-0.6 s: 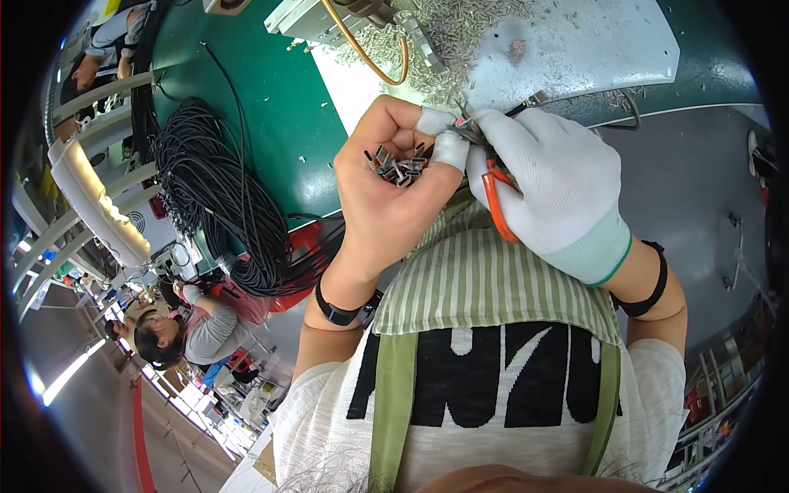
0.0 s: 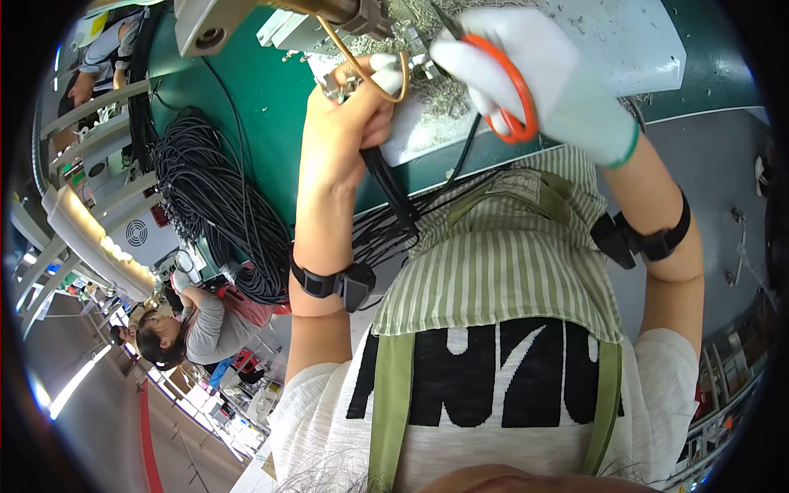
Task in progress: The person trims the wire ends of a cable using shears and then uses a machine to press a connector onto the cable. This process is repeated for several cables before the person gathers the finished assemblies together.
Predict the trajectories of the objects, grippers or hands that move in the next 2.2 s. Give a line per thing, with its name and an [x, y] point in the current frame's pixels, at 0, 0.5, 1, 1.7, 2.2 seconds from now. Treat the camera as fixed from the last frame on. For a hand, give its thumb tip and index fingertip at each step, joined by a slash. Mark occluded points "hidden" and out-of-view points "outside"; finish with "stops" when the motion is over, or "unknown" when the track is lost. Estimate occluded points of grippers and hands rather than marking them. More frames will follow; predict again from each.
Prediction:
orange-handled shears: [491, 74] [483, 49] [480, 49] [495, 51] [512, 178]
bundle of black cables with metal connectors: [374, 160] [380, 156] [385, 168] [389, 159] [426, 184]
single black cable: [470, 138] [467, 122] [468, 122] [473, 124] hidden
left hand: [390, 79]/[394, 73] [410, 66]/[399, 61] [413, 72]/[399, 62] [389, 71]/[387, 71] [468, 188]/[461, 158]
right hand: [453, 60]/[463, 63] [428, 37]/[462, 68] [432, 37]/[458, 69] [465, 77]/[476, 51] [467, 165]/[480, 152]

